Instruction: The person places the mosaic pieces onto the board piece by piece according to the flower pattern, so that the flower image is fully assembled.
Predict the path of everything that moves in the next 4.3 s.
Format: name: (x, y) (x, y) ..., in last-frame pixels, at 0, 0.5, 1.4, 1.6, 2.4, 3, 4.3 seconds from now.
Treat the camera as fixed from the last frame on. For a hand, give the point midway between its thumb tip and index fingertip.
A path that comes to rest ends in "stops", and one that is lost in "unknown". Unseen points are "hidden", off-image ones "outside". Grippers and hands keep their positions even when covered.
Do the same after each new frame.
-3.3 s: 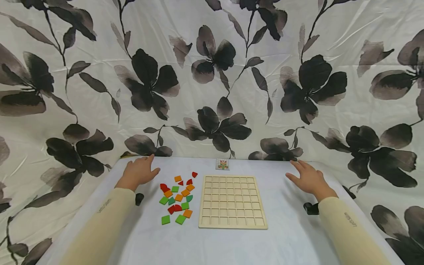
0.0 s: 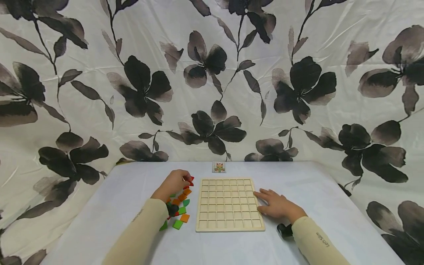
red quarter-circle tile: (190, 183) (207, 185) (219, 188) stops
red quarter-circle tile: (163, 195) (163, 195) (163, 195) (163, 195) (163, 195) hidden (180, 185)
left hand: (185, 182) (200, 183) (213, 184) (213, 185) (195, 185) (162, 191) (179, 182)

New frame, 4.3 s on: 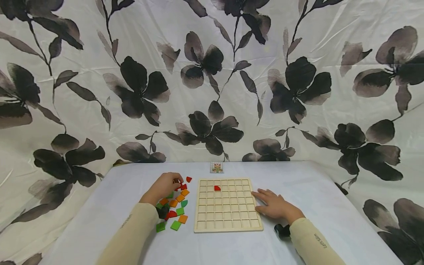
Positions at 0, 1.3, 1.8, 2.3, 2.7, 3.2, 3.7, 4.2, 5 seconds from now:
red quarter-circle tile: (178, 185) (231, 187) stops
red triangle tile: (175, 189) (175, 189) (175, 189) (175, 189) hidden hidden hidden (176, 187) (218, 185)
left hand: (177, 183) (226, 183) (228, 185) (224, 184) (198, 179) (172, 189) (171, 190) (172, 189) (212, 187)

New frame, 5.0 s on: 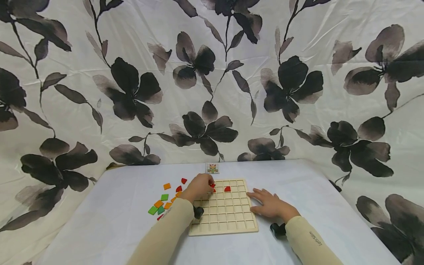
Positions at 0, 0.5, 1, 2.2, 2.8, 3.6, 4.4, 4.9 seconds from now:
red triangle tile: (213, 185) (222, 188) stops
orange square tile: (178, 194) (178, 194) (178, 194) (178, 194) (178, 194) (181, 194) (194, 190) (217, 193)
left hand: (207, 187) (216, 190) (214, 189) (198, 179) (176, 184) (175, 187) (188, 192) (211, 193)

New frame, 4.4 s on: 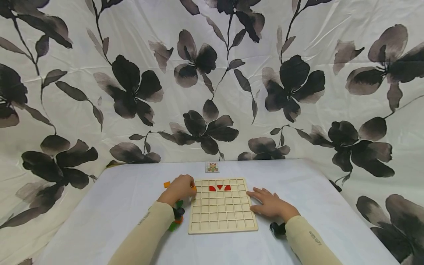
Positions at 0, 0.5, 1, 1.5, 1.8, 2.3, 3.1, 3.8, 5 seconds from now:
orange square tile: (194, 189) (217, 192) (221, 194) stops
orange square tile: (167, 184) (167, 184) (167, 184) (167, 184) (167, 184) (167, 184) (168, 184) (187, 183) (213, 193)
left hand: (189, 190) (212, 192) (214, 192) (213, 193) (199, 184) (169, 182) (163, 186) (182, 184) (207, 193)

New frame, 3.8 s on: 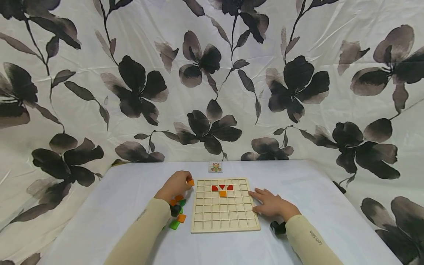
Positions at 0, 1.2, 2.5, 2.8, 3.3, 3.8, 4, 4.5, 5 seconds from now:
orange square tile: (191, 183) (216, 192) stops
orange square tile: (179, 198) hidden hidden hidden (180, 196) (180, 193) (188, 189) (214, 188) (229, 191)
left hand: (186, 183) (210, 192) (192, 188) (178, 194) (173, 198) (175, 195) (182, 191) (207, 189) (220, 192)

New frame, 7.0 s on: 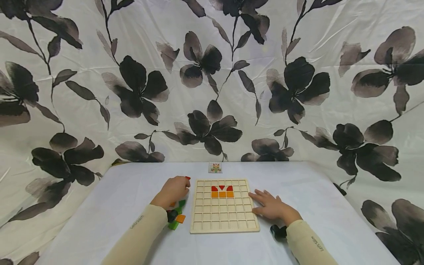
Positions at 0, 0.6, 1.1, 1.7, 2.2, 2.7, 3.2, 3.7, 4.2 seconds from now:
orange square tile: (172, 203) (173, 203) (176, 200) (200, 196) (216, 198) (224, 200) stops
left hand: (184, 188) (168, 201) (172, 201) (197, 198) (212, 199) (217, 200) (216, 203) (214, 200) (181, 197)

